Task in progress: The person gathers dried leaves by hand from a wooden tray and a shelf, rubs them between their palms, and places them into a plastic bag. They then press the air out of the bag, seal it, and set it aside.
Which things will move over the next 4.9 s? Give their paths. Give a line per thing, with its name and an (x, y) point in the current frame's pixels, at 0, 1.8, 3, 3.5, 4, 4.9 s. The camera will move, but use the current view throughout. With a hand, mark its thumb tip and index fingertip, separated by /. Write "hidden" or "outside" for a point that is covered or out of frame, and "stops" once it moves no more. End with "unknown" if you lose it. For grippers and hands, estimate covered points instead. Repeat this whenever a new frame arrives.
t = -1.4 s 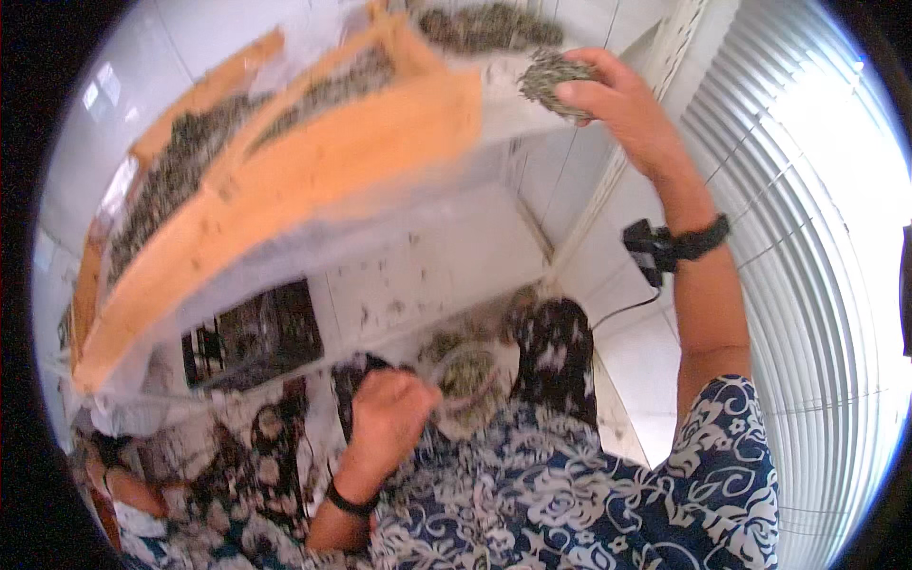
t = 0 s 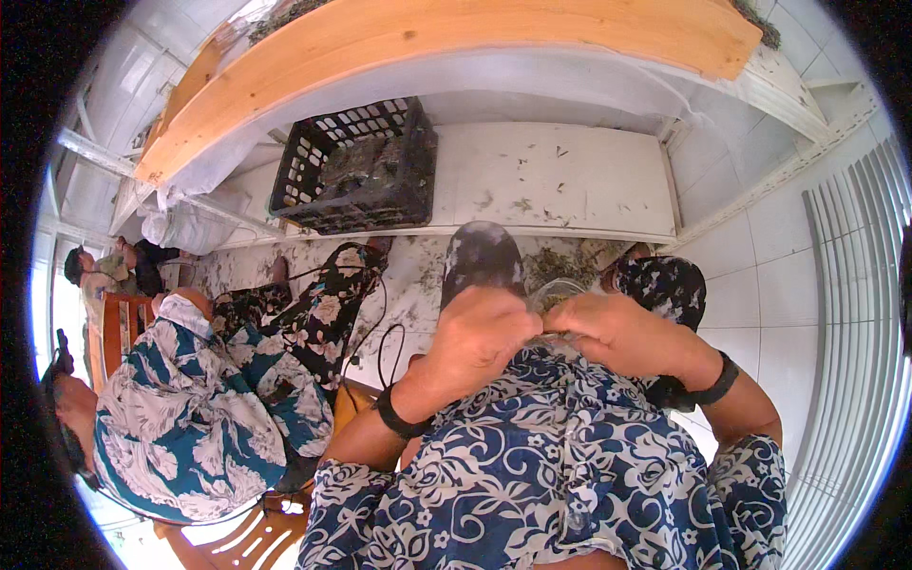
clear zip bag of dried leaves: (553, 311) (526, 328) (529, 349) (518, 352) (523, 339) (582, 295)
left hand: (524, 330)/(531, 327) (522, 307)/(521, 239) (513, 361)/(510, 350) (519, 372)/(517, 360) (478, 354)/(483, 346) (517, 306)/(512, 256)
right hand: (576, 341)/(552, 326) (562, 309)/(562, 293) (552, 389)/(534, 352) (531, 398)/(505, 363) (577, 361)/(574, 338) (638, 258)/(647, 231)

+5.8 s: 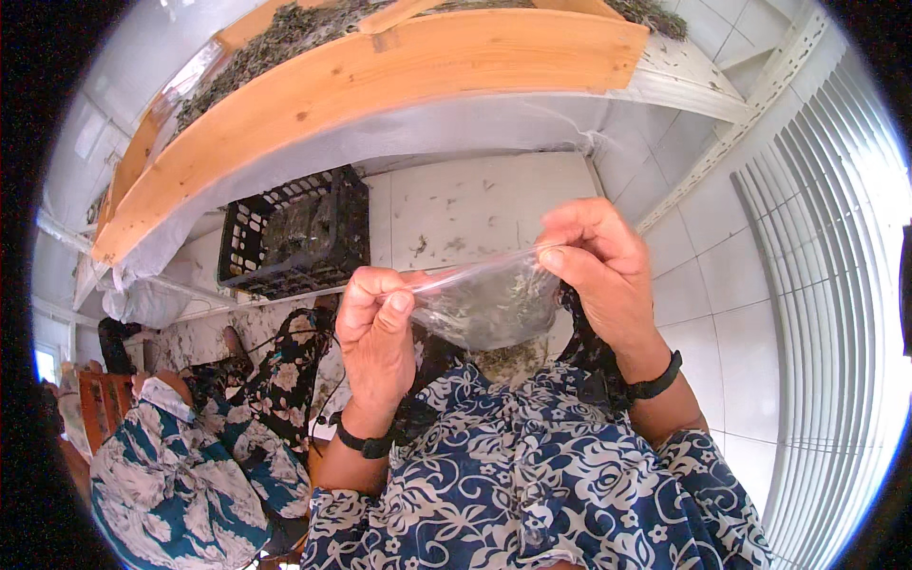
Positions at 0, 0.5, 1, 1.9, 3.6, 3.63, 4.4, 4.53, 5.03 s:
clear zip bag of dried leaves: (486, 302) (485, 301) (520, 297) (528, 303) (519, 325) (519, 324) (526, 301) (534, 299) (530, 282)
left hand: (404, 291)/(407, 292) (400, 276)/(397, 274) (425, 276)/(438, 260) (483, 288)/(481, 265) (509, 292)/(509, 287) (509, 292)/(508, 287) (493, 290)/(490, 287) (483, 288)/(478, 287) (459, 265)/(454, 256)
right hand: (547, 251)/(548, 225) (544, 257)/(536, 253) (585, 216)/(575, 220) (554, 247)/(548, 250) (533, 273)/(528, 279) (534, 272)/(528, 277) (561, 251)/(553, 257) (577, 241)/(570, 249) (609, 229)/(599, 233)

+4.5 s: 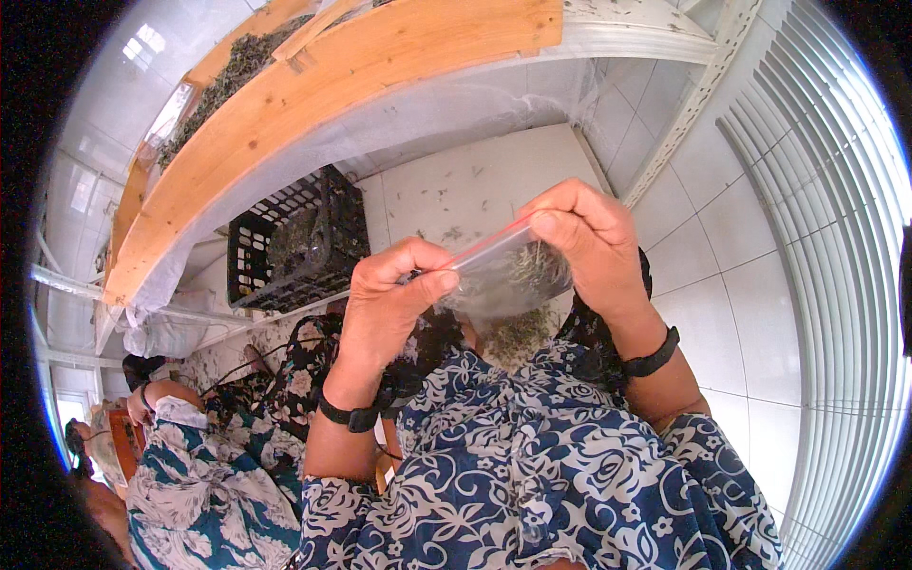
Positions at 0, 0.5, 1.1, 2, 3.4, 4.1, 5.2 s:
clear zip bag of dried leaves: (506, 276) (497, 259) (474, 308) (443, 285) (413, 259) (425, 291) (458, 316)
left hand: (455, 272)/(451, 272) (423, 253)/(419, 245) (450, 275)/(452, 271) (374, 253)/(372, 255) (376, 251)/(413, 225) (367, 238)/(427, 202) (407, 259)/(456, 250)
right hand: (540, 212)/(536, 221) (573, 194)/(565, 200) (479, 281)/(481, 264) (521, 235)/(529, 236) (426, 323)/(420, 309) (388, 284)/(375, 222) (452, 262)/(430, 225)

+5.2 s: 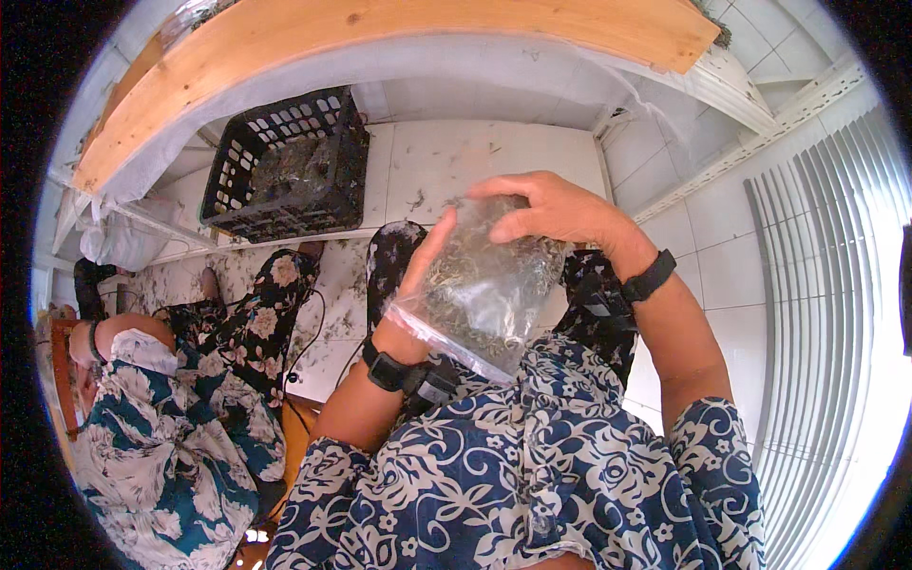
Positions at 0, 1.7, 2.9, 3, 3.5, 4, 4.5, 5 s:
clear zip bag of dried leaves: (482, 285) (478, 265) (327, 255) (364, 302) (327, 309) (404, 270) (460, 253) (495, 287)
left hand: (443, 211)/(498, 216) (453, 232)/(478, 222) (331, 247)/(383, 210) (310, 257)/(361, 205) (269, 267)/(312, 205) (328, 237)/(386, 178) (389, 208)/(464, 190) (441, 221)/(493, 219)
right hand: (494, 227)/(475, 184) (493, 200)/(470, 177) (400, 261)/(386, 221) (411, 353)/(393, 356) (323, 357)/(273, 239) (355, 313)/(341, 212) (468, 166)/(455, 114) (502, 228)/(484, 197)

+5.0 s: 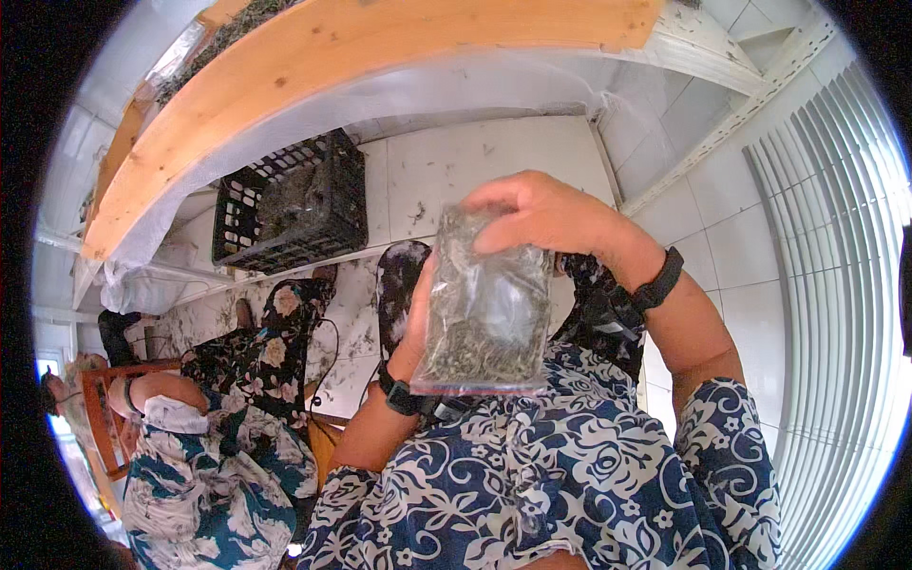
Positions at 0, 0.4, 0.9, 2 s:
clear zip bag of dried leaves: (487, 302) (511, 281) (490, 235) (520, 259)
left hand: (427, 243)/(479, 233) (485, 262)/(496, 250) (473, 248)/(471, 215) (504, 258)/(499, 228)
right hand: (481, 246)/(465, 214) (500, 222)/(490, 198) (523, 274)/(515, 231) (530, 203)/(523, 193)

